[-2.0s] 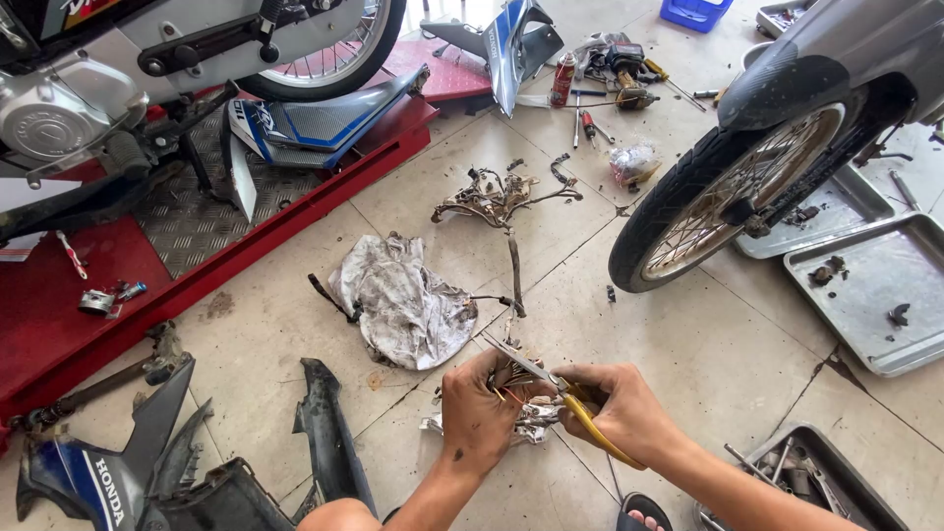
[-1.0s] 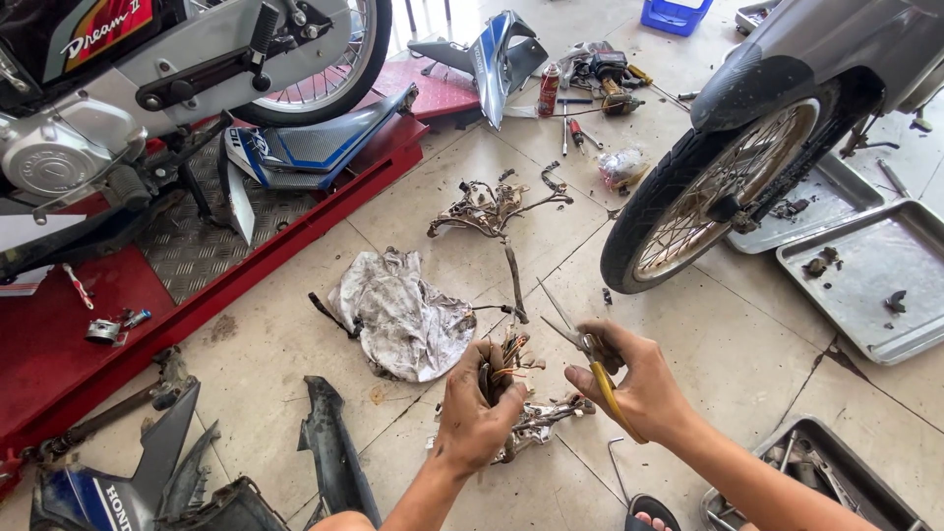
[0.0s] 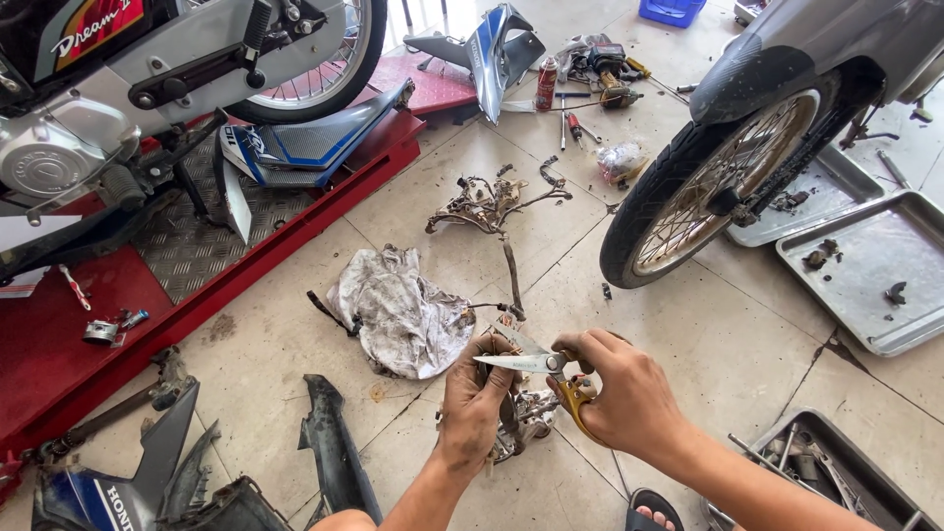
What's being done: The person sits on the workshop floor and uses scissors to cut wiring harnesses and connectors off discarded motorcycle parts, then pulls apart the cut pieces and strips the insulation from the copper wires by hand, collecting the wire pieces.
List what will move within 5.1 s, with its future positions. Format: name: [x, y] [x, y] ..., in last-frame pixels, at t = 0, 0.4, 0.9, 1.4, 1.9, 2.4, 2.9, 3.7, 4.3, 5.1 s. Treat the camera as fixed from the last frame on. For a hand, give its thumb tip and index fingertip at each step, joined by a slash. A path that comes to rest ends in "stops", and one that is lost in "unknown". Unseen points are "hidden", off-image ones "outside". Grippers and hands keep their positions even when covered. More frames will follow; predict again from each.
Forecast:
yellow-handled scissors: [559, 367] [553, 367] [556, 369] [556, 371] [557, 371] [546, 387] [556, 369] stops
left hand: [515, 365]/[517, 350] [516, 363]/[522, 350] [517, 364]/[525, 353] [519, 365]/[527, 360] [521, 367]/[532, 361] [530, 376]/[520, 374] [524, 367]/[526, 353] [524, 369]/[530, 365] [528, 374]/[537, 369] [530, 374]/[526, 362]
right hand: [562, 382]/[554, 348] [566, 384]/[548, 352] [575, 381]/[550, 347] [575, 377]/[552, 345] [574, 380]/[555, 346] [573, 391]/[545, 358] [571, 383]/[549, 352] [581, 377]/[556, 342] [575, 378]/[558, 346] [575, 385]/[550, 353]

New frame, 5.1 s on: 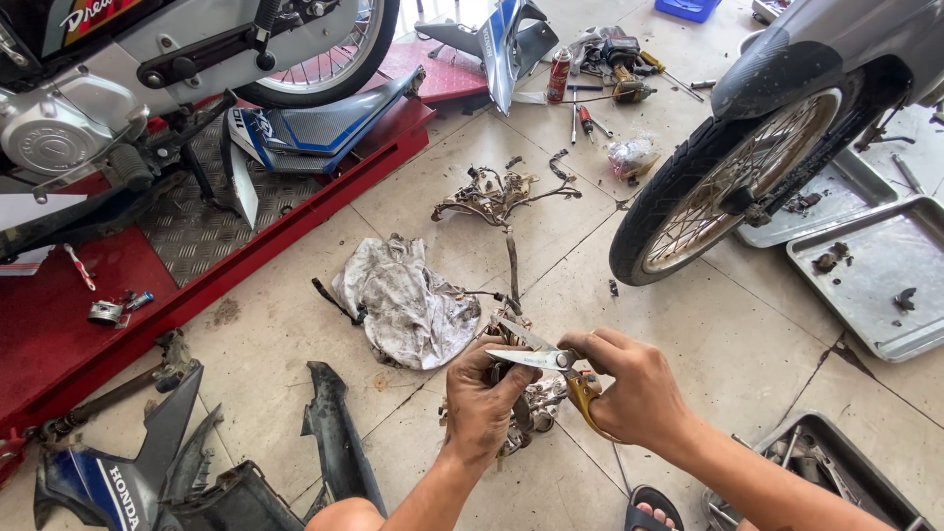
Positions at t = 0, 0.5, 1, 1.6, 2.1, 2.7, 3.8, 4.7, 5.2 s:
yellow-handled scissors: [568, 364] [567, 365] [568, 367] [571, 373] [576, 383] [570, 372] [566, 369] [572, 385] [570, 385]
left hand: [539, 368]/[535, 355] [536, 366]/[536, 356] [536, 365]/[540, 359] [534, 357]/[543, 358] [526, 362]/[532, 373] [519, 366]/[529, 364] [521, 367]/[517, 356] [525, 372]/[525, 371] [520, 377]/[519, 369]
right hand: [583, 379]/[559, 347] [582, 374]/[562, 341] [582, 372]/[565, 337] [551, 397]/[548, 368] [560, 420]/[549, 388] [558, 387]/[554, 362] [548, 387]/[550, 354] [563, 415]/[541, 382] [556, 424]/[543, 400]

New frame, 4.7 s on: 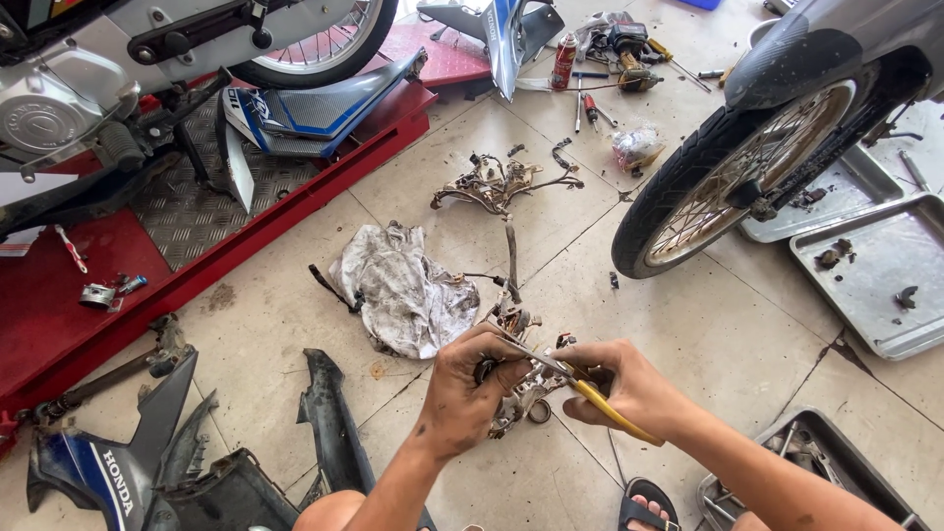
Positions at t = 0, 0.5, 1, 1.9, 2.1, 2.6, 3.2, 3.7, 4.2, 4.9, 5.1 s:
yellow-handled scissors: [577, 381] [576, 381] [568, 367] [555, 378] [558, 379] [579, 347] [607, 334] [585, 352] [577, 368] [576, 355] [570, 352]
wiring harness bundle with connectors: [516, 379] [515, 380] [520, 386] [515, 380] [518, 381] [519, 382] [527, 380] [535, 382] [530, 386] [524, 382] [523, 383]
left hand: [530, 367]/[531, 366] [525, 373]/[525, 364] [523, 356]/[535, 358] [544, 362]/[530, 365] [548, 361]/[532, 364] [538, 358]/[510, 376] [524, 360]/[523, 353] [557, 372]/[543, 347] [541, 369]/[541, 343] [533, 353]/[532, 339] [534, 353]/[535, 335]
right hand: [568, 411]/[545, 377] [560, 421]/[547, 396] [556, 380]/[547, 352] [538, 417]/[524, 373] [538, 418]/[525, 377] [548, 367]/[543, 348] [566, 360]/[570, 321] [557, 369]/[567, 325] [575, 371]/[562, 327] [550, 385]/[568, 339] [550, 377]/[568, 337]

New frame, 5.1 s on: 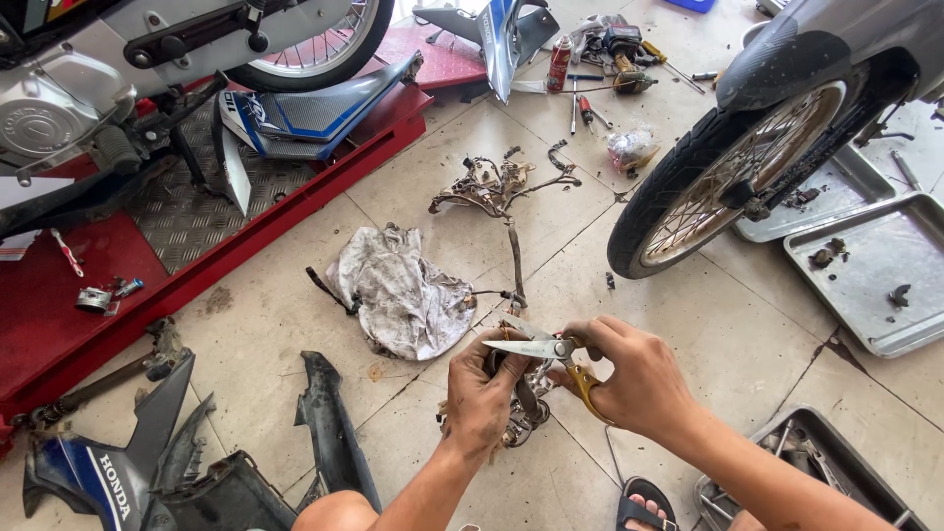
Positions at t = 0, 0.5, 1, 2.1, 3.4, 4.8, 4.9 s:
yellow-handled scissors: [566, 353] [566, 357] [566, 359] [568, 361] [579, 380] [609, 347] [605, 351]
left hand: [531, 354]/[531, 336] [535, 356]/[536, 345] [534, 357]/[540, 349] [538, 363]/[536, 354] [526, 363]/[531, 374] [510, 365]/[508, 353] [520, 369]/[515, 351]
right hand: [547, 377]/[564, 337] [552, 373]/[563, 337] [560, 372]/[561, 344] [557, 371]/[568, 339] [567, 420]/[552, 386] [566, 371]/[580, 340] [562, 374]/[572, 338]

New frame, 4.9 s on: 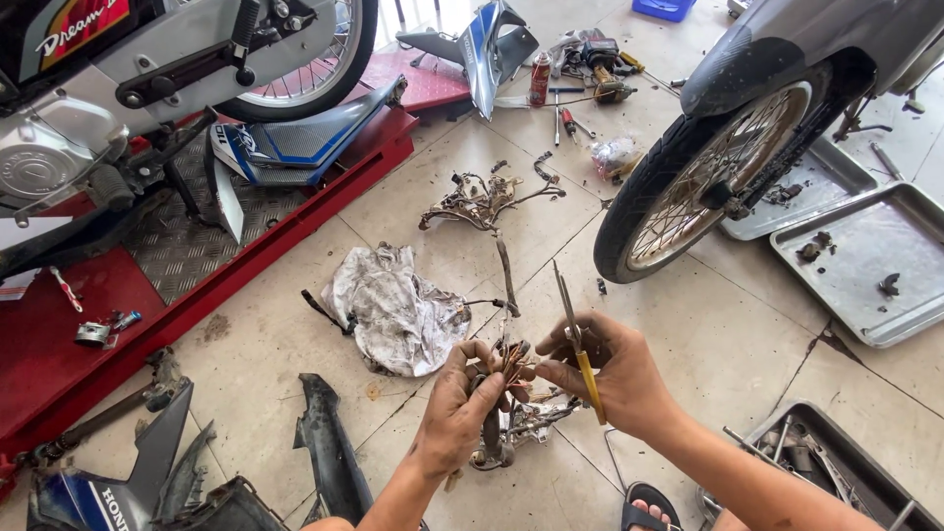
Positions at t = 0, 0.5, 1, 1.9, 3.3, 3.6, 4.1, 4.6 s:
yellow-handled scissors: [580, 354] [549, 356] [549, 353] [544, 373] stops
left hand: [502, 377]/[497, 360] [511, 375]/[514, 363] stops
right hand: [540, 379]/[548, 343] [518, 385]/[531, 343] [522, 378]/[533, 338] [535, 388]/[543, 352] [561, 378]/[549, 351] [558, 380]/[547, 352] [539, 379]/[546, 353] [542, 381]/[545, 355]

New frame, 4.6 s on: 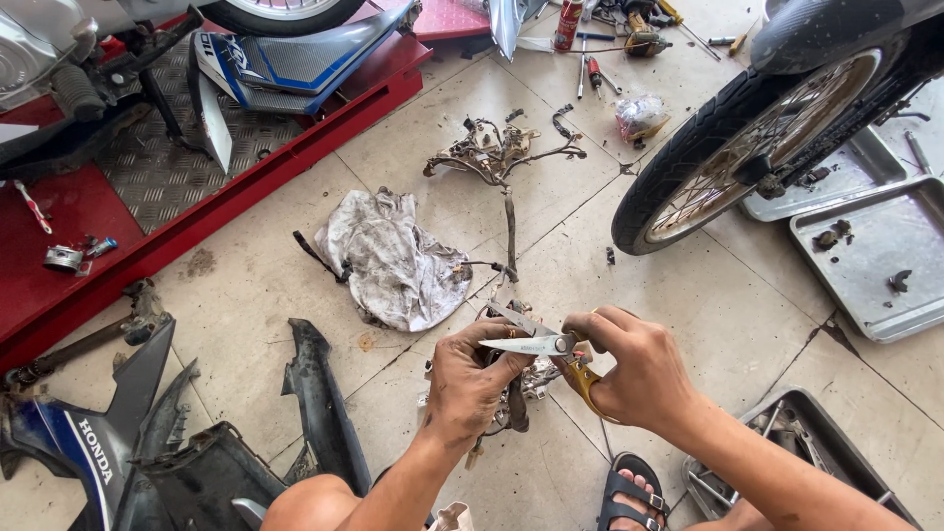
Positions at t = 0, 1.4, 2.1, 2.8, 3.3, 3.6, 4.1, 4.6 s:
yellow-handled scissors: [565, 350] [566, 351] [572, 356] [577, 367] [572, 350] [566, 350] [578, 367] [569, 357]
right hand: [561, 358]/[568, 332] [575, 358]/[568, 332] [559, 377]/[556, 351] [561, 405]/[552, 370] [561, 378]/[563, 340] [556, 370]/[561, 342] [567, 401]/[557, 369] [554, 381]/[559, 353]

